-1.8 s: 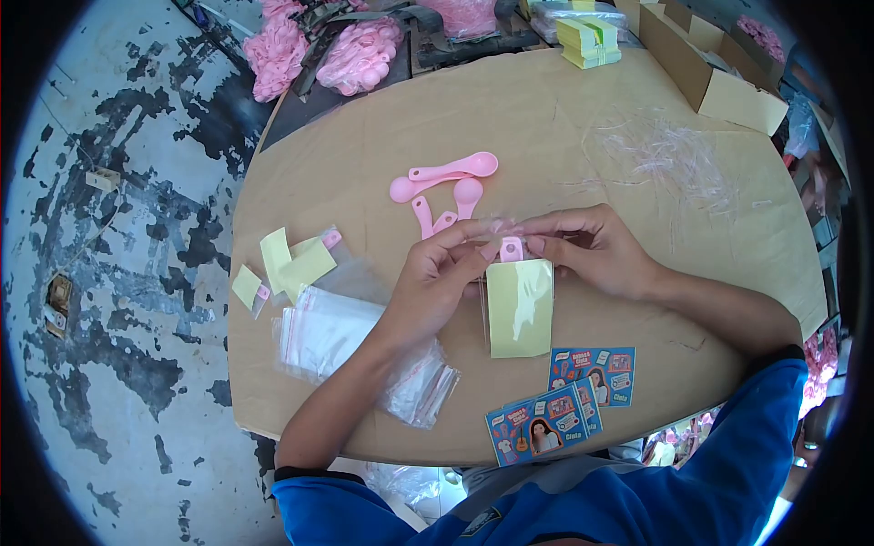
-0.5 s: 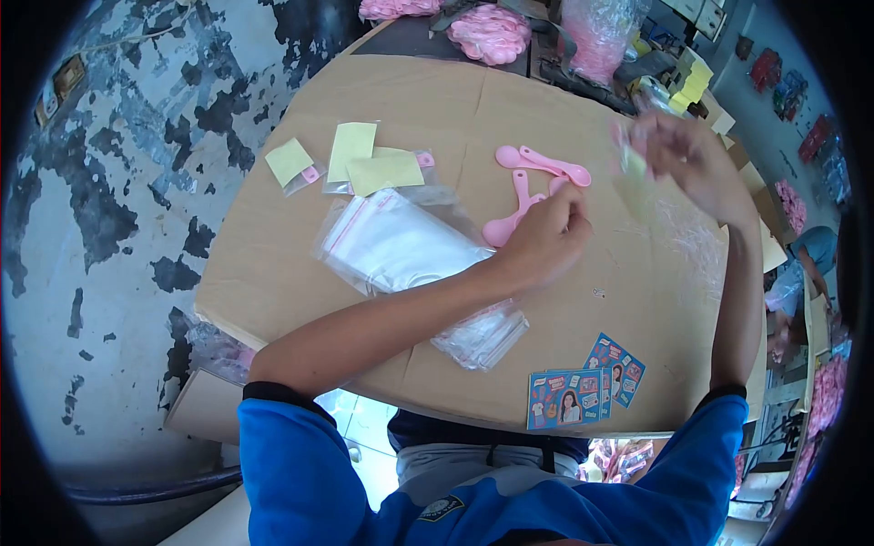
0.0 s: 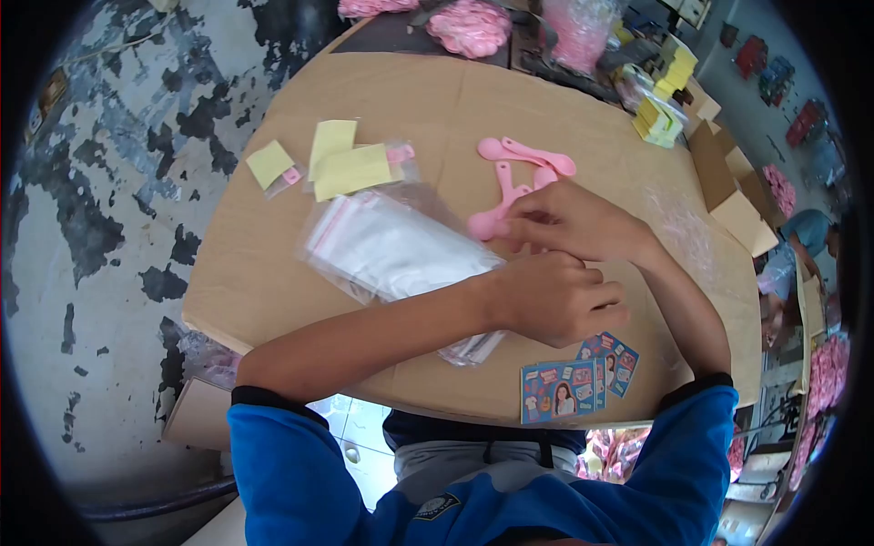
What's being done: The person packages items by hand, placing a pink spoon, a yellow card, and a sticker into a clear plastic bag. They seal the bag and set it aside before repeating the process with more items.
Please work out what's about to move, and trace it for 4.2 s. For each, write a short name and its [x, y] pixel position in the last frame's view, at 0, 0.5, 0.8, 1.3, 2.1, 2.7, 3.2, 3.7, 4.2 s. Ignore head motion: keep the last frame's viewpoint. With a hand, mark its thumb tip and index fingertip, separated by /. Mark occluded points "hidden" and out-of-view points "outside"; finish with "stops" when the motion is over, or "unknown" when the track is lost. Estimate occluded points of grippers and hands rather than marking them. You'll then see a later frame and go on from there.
clear plastic bag: hidden [423, 240] [466, 200] [611, 281] [576, 211] [565, 205] [534, 177] [524, 175] [528, 183]
blue sticker card with yellow back: hidden hidden hidden hidden hidden [595, 341] [605, 241] [612, 194] [605, 202]
small stack of blue sticker cards: [559, 390] [559, 390] [559, 390] [559, 390] [559, 390] [560, 353] [567, 354] stops
left hand: [593, 316]/[599, 315] [592, 322]/[595, 321] [597, 328]/[607, 323] [624, 234]/[607, 207] [591, 200]/[591, 201] [596, 216]/[589, 213] [576, 176]/[569, 176] [569, 175]/[563, 173] [572, 175]/[571, 170]
right hand: [511, 234]/[524, 241] [479, 247]/[502, 250] [507, 204]/[505, 208] [624, 244]/[602, 256] [607, 360]/[608, 315] [602, 329]/[606, 308] [636, 245]/[623, 240] [636, 213]/[620, 213] [625, 221]/[608, 218]

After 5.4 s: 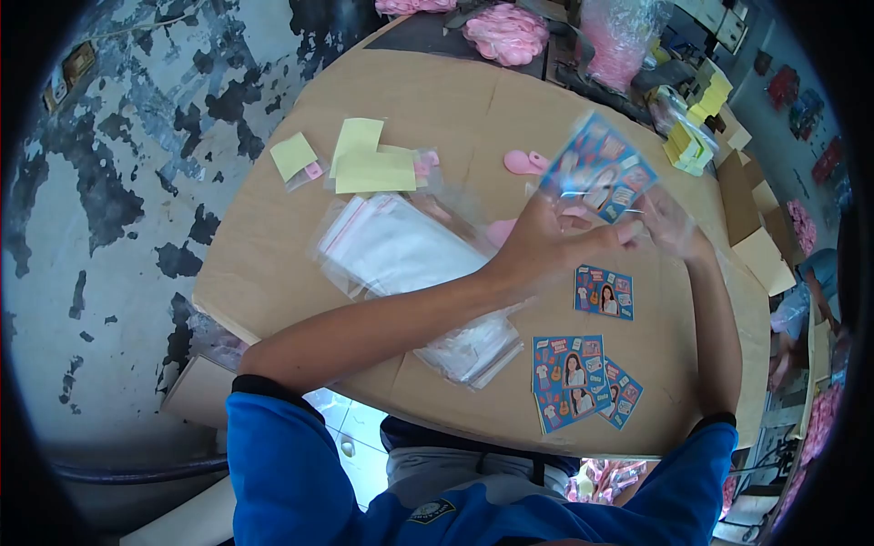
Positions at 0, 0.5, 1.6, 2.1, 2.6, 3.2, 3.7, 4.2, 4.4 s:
clear plastic bag: [617, 191] [560, 195] [554, 185] [555, 185] [558, 178] [562, 174] [568, 178] [558, 181] [556, 183]
blue sticker card with yellow back: [598, 169] [520, 184] [519, 170] [519, 169] [519, 168] [515, 169] [525, 169] [519, 174] [523, 176]
pink plastic spoon: hidden [570, 178] [620, 213] [628, 187] [596, 194] [621, 176] [599, 190] [595, 199] [591, 205]
left hand: [626, 244]/[619, 228] [609, 203]/[591, 189] [581, 167]/[562, 142] [570, 156]/[562, 141] [544, 139]/[562, 139] [547, 142]/[560, 140] [561, 149]/[569, 142] [571, 156]/[570, 140] [579, 163]/[572, 143]
right hand: [628, 200]/[621, 223] [593, 208]/[584, 185] [635, 200]/[654, 199] [635, 174]/[630, 169] [637, 211]/[616, 184] [662, 163]/[644, 167] [649, 198]/[621, 180] [621, 231]/[627, 204] [617, 222]/[621, 211]

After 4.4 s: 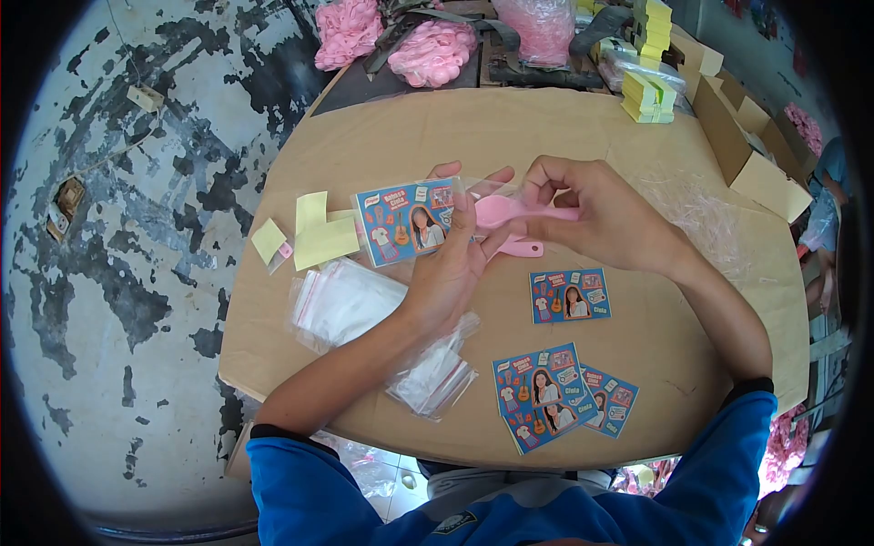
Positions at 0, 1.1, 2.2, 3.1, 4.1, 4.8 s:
clear plastic bag: [444, 216] [525, 244] [527, 289] [530, 303] [528, 317] [522, 270]
blue sticker card with yellow back: [408, 221] [524, 269] [526, 313] [526, 330] [523, 341] [523, 299]
pink plastic spoon: [519, 212] [527, 244] [516, 259] [524, 273] [529, 284] [521, 245]
left hand: [454, 189]/[461, 163] [563, 299]/[550, 218] [502, 226]/[513, 192] [515, 238]/[524, 212] [520, 247]/[533, 215] [502, 215]/[529, 227]
right hand: [522, 232]/[534, 214] [539, 217]/[535, 207] [525, 216]/[522, 193] [529, 228]/[529, 208] [532, 231]/[542, 220] [649, 160]/[634, 143]

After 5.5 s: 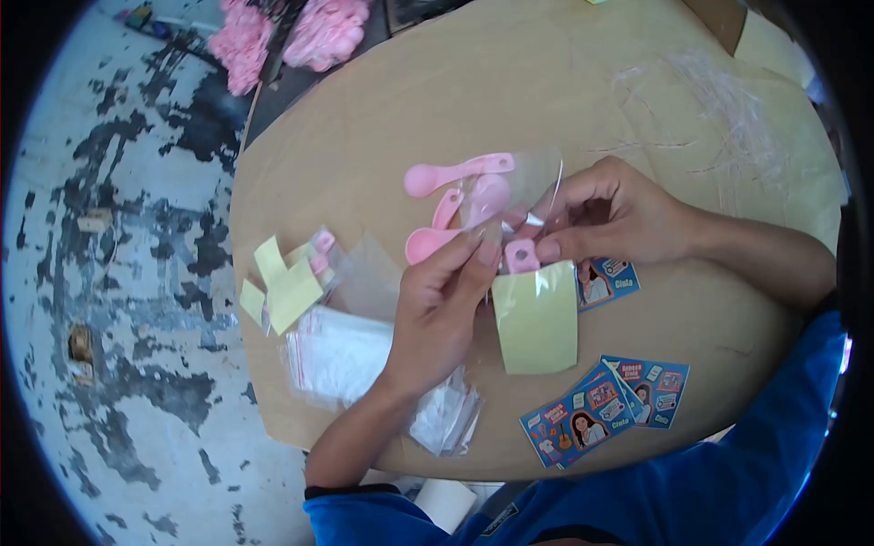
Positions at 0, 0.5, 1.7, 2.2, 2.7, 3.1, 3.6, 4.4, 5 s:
clear plastic bag: [530, 273] [538, 289] [538, 306] [539, 295] [532, 297] [534, 285] [539, 298] stops
blue sticker card with yellow back: [537, 318] [546, 307] [543, 323] [545, 310] [537, 311] [538, 299] [541, 319] [545, 321] [547, 313]
pink plastic spoon: [522, 259] [523, 239] [528, 255] [527, 244] [526, 248] [517, 238] [523, 248] [532, 264] [519, 258]
loose clear plastic bags: hidden hidden hidden hidden hidden hidden hidden [493, 452] [470, 414]
left hand: [495, 242]/[513, 216] [489, 254]/[506, 227] [526, 284]/[486, 278] [508, 263]/[486, 247] [497, 250]/[499, 211] [495, 251]/[495, 208] [616, 409]/[687, 390] outside [660, 496]/[683, 469]
right hand: [545, 256]/[522, 249] [568, 232]/[543, 241] [583, 244]/[565, 266] [566, 261]/[560, 240] [557, 274]/[540, 233] [552, 243]/[529, 223] [561, 259]/[542, 237] [559, 273]/[543, 251] [553, 259]/[535, 240]

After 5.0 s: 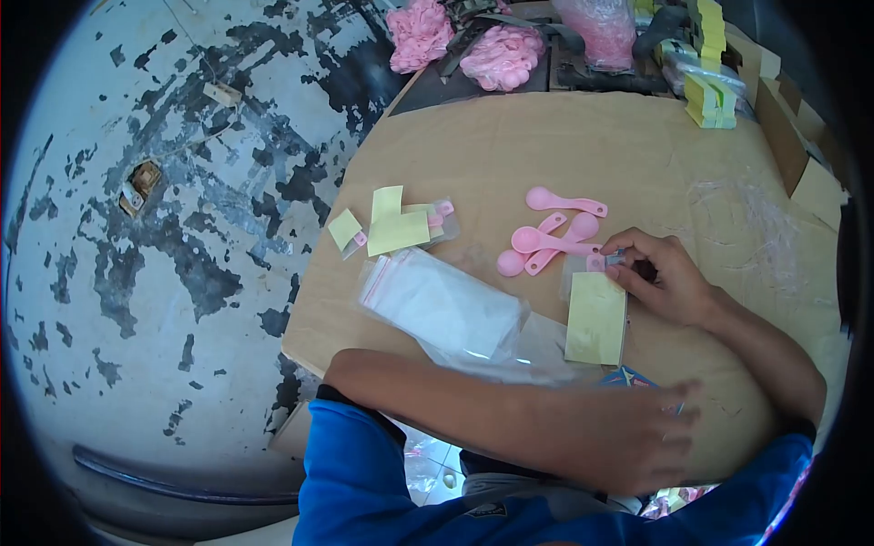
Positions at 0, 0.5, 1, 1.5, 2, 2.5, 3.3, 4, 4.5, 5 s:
clear plastic bag: [595, 308] [424, 161] [434, 205] [434, 205] [434, 205] [434, 205] [434, 205] [434, 205] [434, 205] hidden
blue sticker card with yellow back: [595, 318] [420, 168] [429, 207] stops
loose clear plastic bags: [526, 352] [507, 358] [499, 361] [514, 347] [449, 319] [463, 305] [459, 312] [459, 312] [459, 312] hidden
left hand: [645, 488]/[669, 466] [615, 484]/[620, 471] [612, 447]/[614, 432] [605, 419]/[603, 405] [608, 424]/[603, 416] [596, 470]/[601, 454] [594, 475]/[585, 469] unknown
right hand: [617, 272]/[610, 255] [436, 124]/[432, 135] [518, 345]/[559, 367] [515, 347]/[497, 326] [440, 313]/[424, 273] [434, 285]/[415, 257] [464, 392]/[464, 386] [471, 288]/[458, 264] unknown

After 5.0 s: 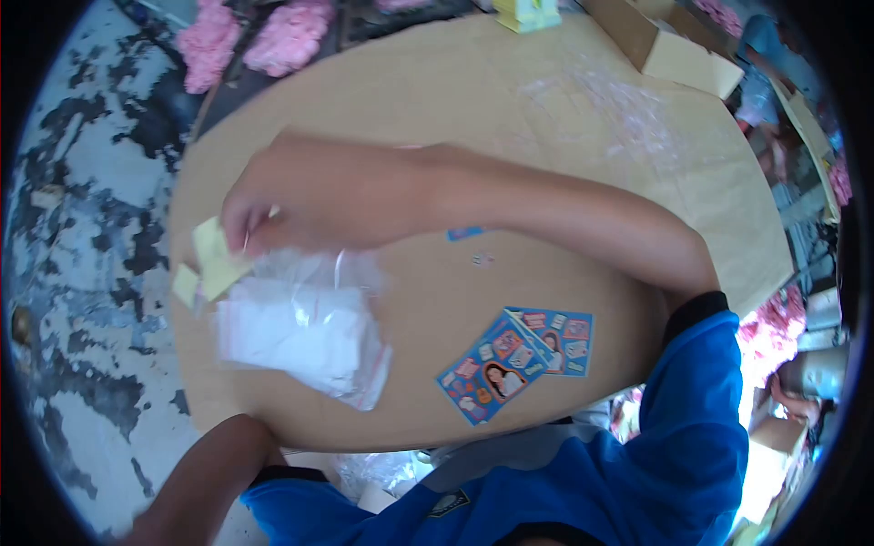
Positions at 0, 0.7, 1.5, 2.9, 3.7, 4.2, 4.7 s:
blue sticker card with yellow back: [466, 232] [478, 207] [430, 174] [240, 246] [200, 226] [191, 236] [274, 163]
pink plastic spoon: [384, 205] [384, 205] hidden hidden [335, 170] [334, 177] [391, 108]
clear plastic bag: hidden [264, 198] [263, 209] [277, 234] [229, 210] [222, 222] [299, 137]

